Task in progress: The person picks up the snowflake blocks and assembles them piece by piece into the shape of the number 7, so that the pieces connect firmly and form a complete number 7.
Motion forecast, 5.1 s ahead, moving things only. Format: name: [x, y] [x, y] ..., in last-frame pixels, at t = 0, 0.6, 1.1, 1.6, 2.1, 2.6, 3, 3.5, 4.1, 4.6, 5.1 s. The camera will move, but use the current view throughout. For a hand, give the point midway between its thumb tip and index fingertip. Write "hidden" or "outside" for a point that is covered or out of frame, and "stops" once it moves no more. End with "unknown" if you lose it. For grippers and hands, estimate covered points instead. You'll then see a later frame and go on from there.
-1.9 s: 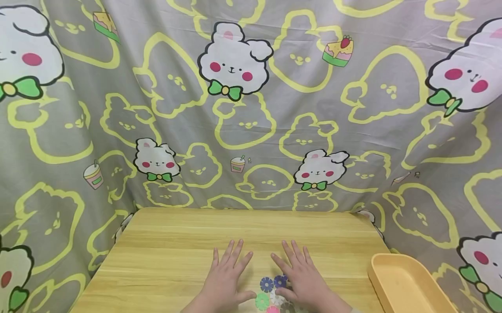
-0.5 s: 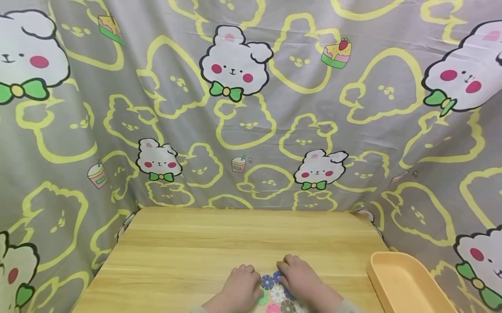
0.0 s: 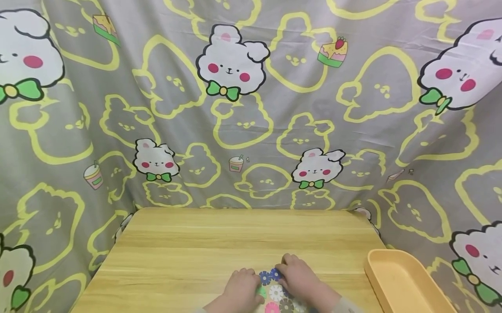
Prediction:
light green snowflake block: [262, 293] [259, 290] [256, 272] [258, 250] [258, 245] [260, 247] [259, 247] [260, 252] [261, 250] stops
navy blue snowflake block: [276, 274] [274, 274] [276, 271] [269, 247] [270, 243] [271, 246] [269, 246] [270, 252] [271, 248] stops
left hand: [263, 299] [260, 291] [255, 270] [256, 248] [256, 242] [258, 243] stops
right hand: [277, 278] [275, 279] [278, 272] [273, 249] [273, 246] [273, 249] [272, 251] [272, 256] [273, 253] stops

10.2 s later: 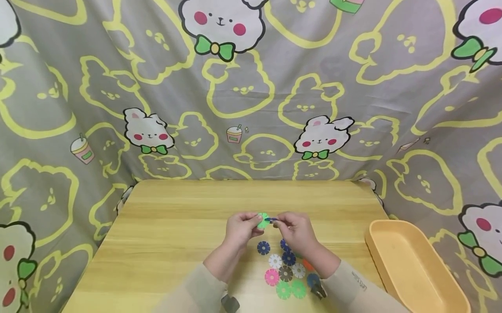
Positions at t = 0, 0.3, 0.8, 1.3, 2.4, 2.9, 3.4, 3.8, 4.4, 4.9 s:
light green snowflake block: [263, 221] [263, 221] [254, 219] [247, 217] [249, 217] [250, 217] [251, 219] stops
navy blue snowflake block: [271, 220] [271, 220] [269, 218] [262, 215] [262, 215] [263, 214] [265, 216] [265, 220] [264, 223] [262, 219]
bright blue snowflake block: [285, 245] [285, 245] [285, 245] [286, 245] [281, 231] [278, 215] [276, 218] [276, 223] [275, 224] [273, 221]
right hand: [274, 223] [274, 223] [271, 221] [287, 239] [281, 233] [280, 215] [279, 218] [278, 222] stops

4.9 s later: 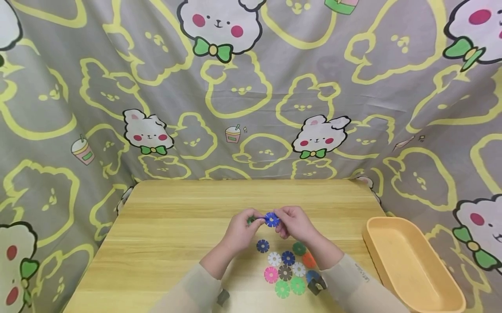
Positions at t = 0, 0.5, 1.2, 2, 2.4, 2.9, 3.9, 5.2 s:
bright blue snowflake block: [271, 219] [264, 213] [262, 214] [263, 214] [265, 216] [265, 216] [264, 218] hidden
dark slate blue snowflake block: [263, 246] [261, 246] [268, 235] [276, 212] [276, 214] [275, 214] [272, 217] [260, 215]
left hand: [264, 221] [257, 215] [256, 216] [258, 215] [260, 216] [260, 217] [267, 217] [256, 215]
right hand: [274, 219] [262, 246] [269, 238] [280, 215] [278, 217] [277, 218] [272, 220] [298, 251]

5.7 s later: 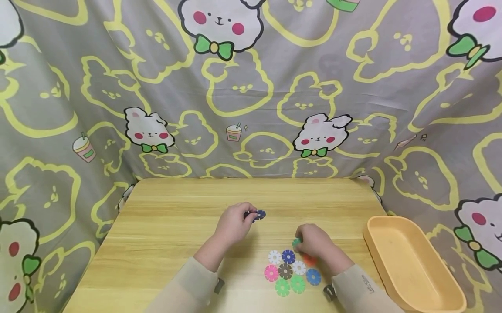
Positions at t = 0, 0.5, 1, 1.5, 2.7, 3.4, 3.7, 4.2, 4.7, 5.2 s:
teal green snowflake block: [297, 243] [297, 242] [297, 241] [299, 237] [283, 222] [275, 218] [274, 217] [272, 218] [270, 219] [265, 216]
left hand: [256, 215] [257, 216] [256, 216] [256, 216] [260, 218] [261, 220] [264, 221] [265, 221] [265, 221] [260, 223]
right hand: [297, 247] [299, 248] [302, 248] [301, 242] [285, 221] [277, 216] [277, 216] [276, 217] [274, 217] [276, 226]

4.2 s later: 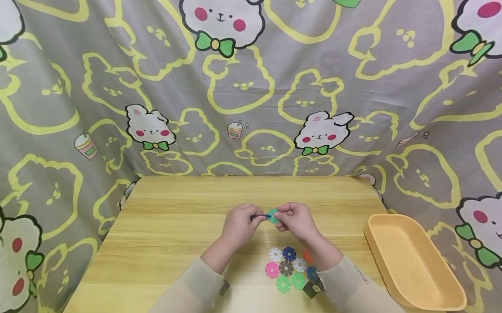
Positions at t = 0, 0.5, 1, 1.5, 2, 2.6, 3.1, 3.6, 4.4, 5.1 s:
light green snowflake block: hidden hidden hidden [242, 253] [241, 254] [243, 254] hidden hidden [248, 256] [256, 263]
dark slate blue snowflake block: [263, 216] [261, 217] [258, 215] [257, 222] [255, 222] [257, 224] [259, 226] [257, 223] [259, 226] [260, 229]
teal green snowflake block: [273, 216] [271, 217] [266, 213] [262, 216] [259, 216] [262, 218] stops
white snowflake block: [275, 255] [275, 255] [275, 255] [274, 253] [275, 251] [277, 250] [280, 227] [281, 221] [275, 221] [273, 222]
left hand: [266, 219] [266, 218] [261, 221] [256, 227] [256, 226] [259, 220] [264, 227] [263, 226] [264, 217] [262, 221]
right hand: [277, 215] [274, 215] [277, 223] [276, 255] [276, 256] [278, 252] [282, 227] [285, 221] [279, 225] [276, 226]

